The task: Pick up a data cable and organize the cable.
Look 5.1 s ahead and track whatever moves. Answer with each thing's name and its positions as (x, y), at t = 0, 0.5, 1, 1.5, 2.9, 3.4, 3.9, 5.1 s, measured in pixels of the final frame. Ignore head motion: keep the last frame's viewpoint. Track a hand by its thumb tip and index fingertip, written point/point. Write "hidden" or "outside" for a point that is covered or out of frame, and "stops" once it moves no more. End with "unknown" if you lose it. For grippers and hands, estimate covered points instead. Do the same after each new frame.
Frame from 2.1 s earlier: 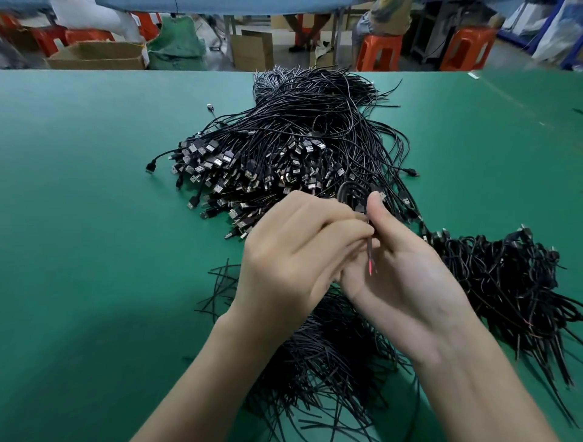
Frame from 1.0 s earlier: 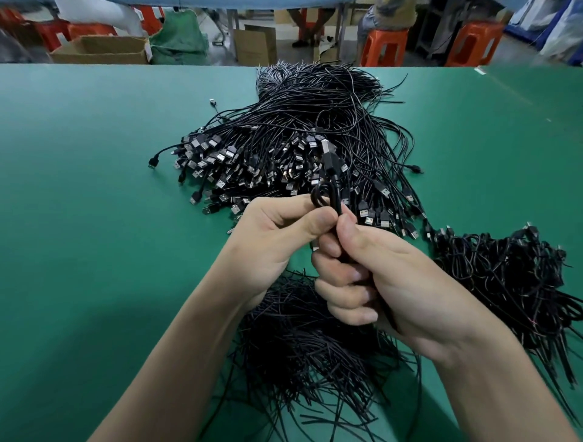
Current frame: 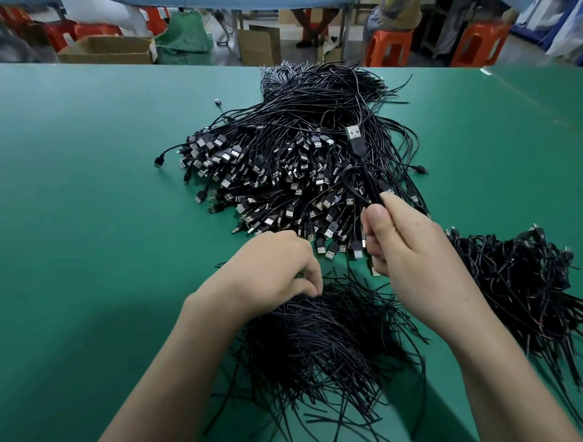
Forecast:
black USB data cable: (366, 187) (401, 173) (353, 193) (355, 186) (349, 196) (352, 228) (343, 258) (373, 236)
black twist tie: hidden (332, 253) (348, 214) (350, 208) (366, 209) (352, 230) (346, 256) (376, 218)
left hand: (321, 284)/(322, 287) (322, 246)/(328, 249) (339, 213)/(347, 218) (342, 216)/(356, 214) (345, 206)/(360, 221) (349, 226)/(359, 258) (352, 253)/(326, 279) (365, 220)/(373, 210)
right hand: (371, 202)/(371, 241) (400, 190)/(397, 228) (355, 207)/(368, 234) (352, 204)/(349, 242) (356, 217)/(339, 251) (350, 229)/(361, 229) (343, 261)/(360, 254) (380, 194)/(368, 236)

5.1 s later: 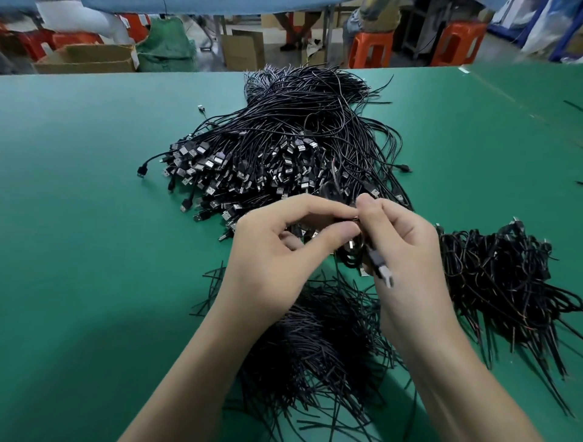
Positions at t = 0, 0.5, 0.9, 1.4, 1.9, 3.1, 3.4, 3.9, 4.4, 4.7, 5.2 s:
black USB data cable: (355, 239) (360, 221) (348, 221) (356, 245) (342, 236) (461, 206) hidden hidden hidden hidden hidden
black USB data cable: hidden hidden hidden hidden hidden hidden hidden (332, 169) (352, 197) (326, 221) (398, 235)
left hand: (347, 223)/(353, 213) (332, 221)/(349, 201) (344, 234)/(337, 206) (323, 229)/(349, 231) (343, 225)/(342, 240) (243, 163)/(228, 145) (229, 149)/(227, 149) (328, 205)/(338, 189) (305, 203)/(332, 173) (308, 204)/(325, 204) (371, 260)/(383, 261)
right hand: (361, 197)/(352, 239) (353, 211)/(363, 242) (359, 201)/(365, 241) (346, 211)/(330, 232) (348, 197)/(358, 246) (458, 204)/(476, 220) (479, 193)/(490, 197) (399, 181)/(349, 214) (360, 203)/(344, 225) (322, 238)/(348, 303) (447, 160)/(408, 165)

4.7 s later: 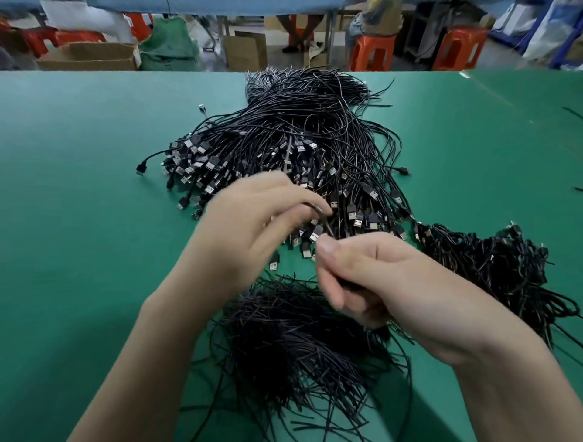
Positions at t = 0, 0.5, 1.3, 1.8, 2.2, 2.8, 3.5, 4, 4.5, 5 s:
black USB data cable: (322, 221) (394, 236) (398, 208) (377, 226) (327, 246) (329, 258) (309, 231) (344, 215) (381, 198) (312, 261)
left hand: (305, 203)/(322, 205) (367, 261)/(380, 262) (351, 241)/(353, 252) (345, 247)/(344, 273) (323, 237)/(315, 241) (324, 254)/(328, 244) (305, 201)/(303, 210) unknown
right hand: (318, 238)/(342, 303) (444, 162)/(405, 166) (393, 182)/(358, 203) (384, 180)/(346, 187) (328, 221)/(312, 276) (313, 273)/(305, 304) (315, 219)/(337, 217) unknown

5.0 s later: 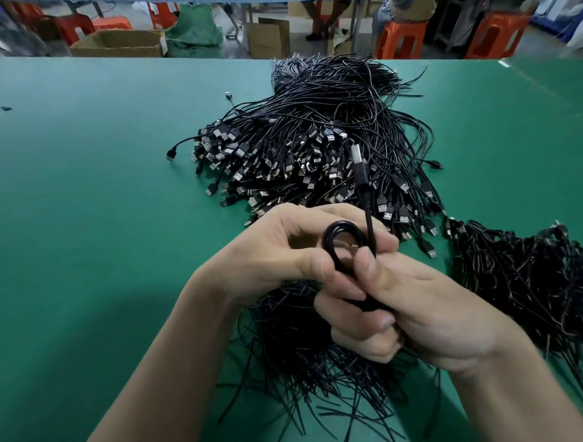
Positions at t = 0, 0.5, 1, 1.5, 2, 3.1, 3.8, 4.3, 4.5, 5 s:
black USB data cable: (357, 248) (350, 220) (350, 200) (398, 185) (359, 199) (370, 186) (385, 182) (376, 198) (378, 208) (368, 205)
black twist tie: hidden hidden hidden hidden (315, 225) (354, 196) (372, 203) (385, 224) (386, 227) (377, 211)
left hand: (354, 241)/(385, 241) (355, 227)/(349, 247) (351, 207)/(364, 201) (315, 286)/(296, 286) (314, 221)/(303, 230) (339, 201)/(352, 204) (362, 214)/(375, 188) (364, 208)/(374, 205) (364, 213)/(377, 218) (358, 201)/(373, 235)
right hand: (350, 249)/(361, 292) (361, 239)/(346, 271) (348, 218)/(346, 249) (392, 191)/(376, 225) (354, 212)/(343, 245) (367, 202)/(368, 233) (377, 195)/(374, 232) (373, 202)/(366, 242) (373, 212)/(376, 260) (369, 224)/(368, 255)

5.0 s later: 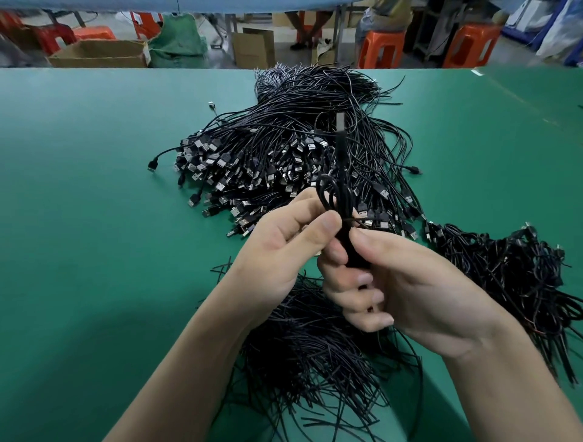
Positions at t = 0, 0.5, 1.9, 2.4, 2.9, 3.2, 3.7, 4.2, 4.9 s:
black USB data cable: (341, 214) (329, 200) (356, 232) (358, 225) (358, 208) (366, 234) (348, 213) (358, 238) hidden
left hand: (332, 211)/(347, 243) (326, 198)/(338, 226) (347, 221)/(352, 216) (332, 221)/(355, 206) (340, 235)/(350, 188) (331, 227)/(352, 218) (340, 230)/(343, 184) (327, 226)/(352, 212) (312, 146)/(301, 139)
right hand: (341, 233)/(341, 264) (330, 219)/(318, 246) (360, 203)/(370, 216) (367, 210)/(376, 215) (363, 212)/(371, 220) (369, 220)/(365, 219) (354, 211)/(362, 224) (358, 216)/(344, 219) (485, 226)/(494, 219)

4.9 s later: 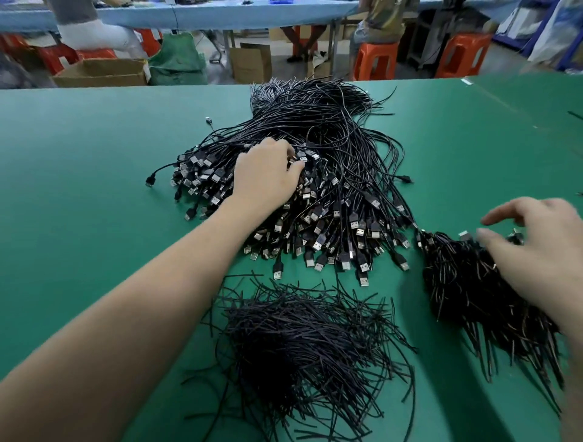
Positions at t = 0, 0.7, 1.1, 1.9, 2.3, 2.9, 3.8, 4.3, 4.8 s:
black USB data cable: hidden hidden (367, 229) (318, 224) (382, 263) (349, 236) (380, 258) (344, 237) (329, 253)
left hand: (302, 160)/(292, 153) (289, 157)/(282, 168) (374, 292)/(341, 302) (288, 194)/(289, 209) (369, 278)/(370, 297) (330, 225)/(355, 239) (344, 249)/(369, 272) (330, 248)/(319, 255) (321, 247)/(336, 243)
right hand: (471, 235)/(479, 228) (385, 226)/(390, 227) (380, 202)/(321, 234) (321, 232)/(347, 297) (432, 167)/(395, 187) (334, 244)/(302, 278) (387, 186)/(354, 208) (336, 227)/(327, 267) (314, 265)/(296, 302)

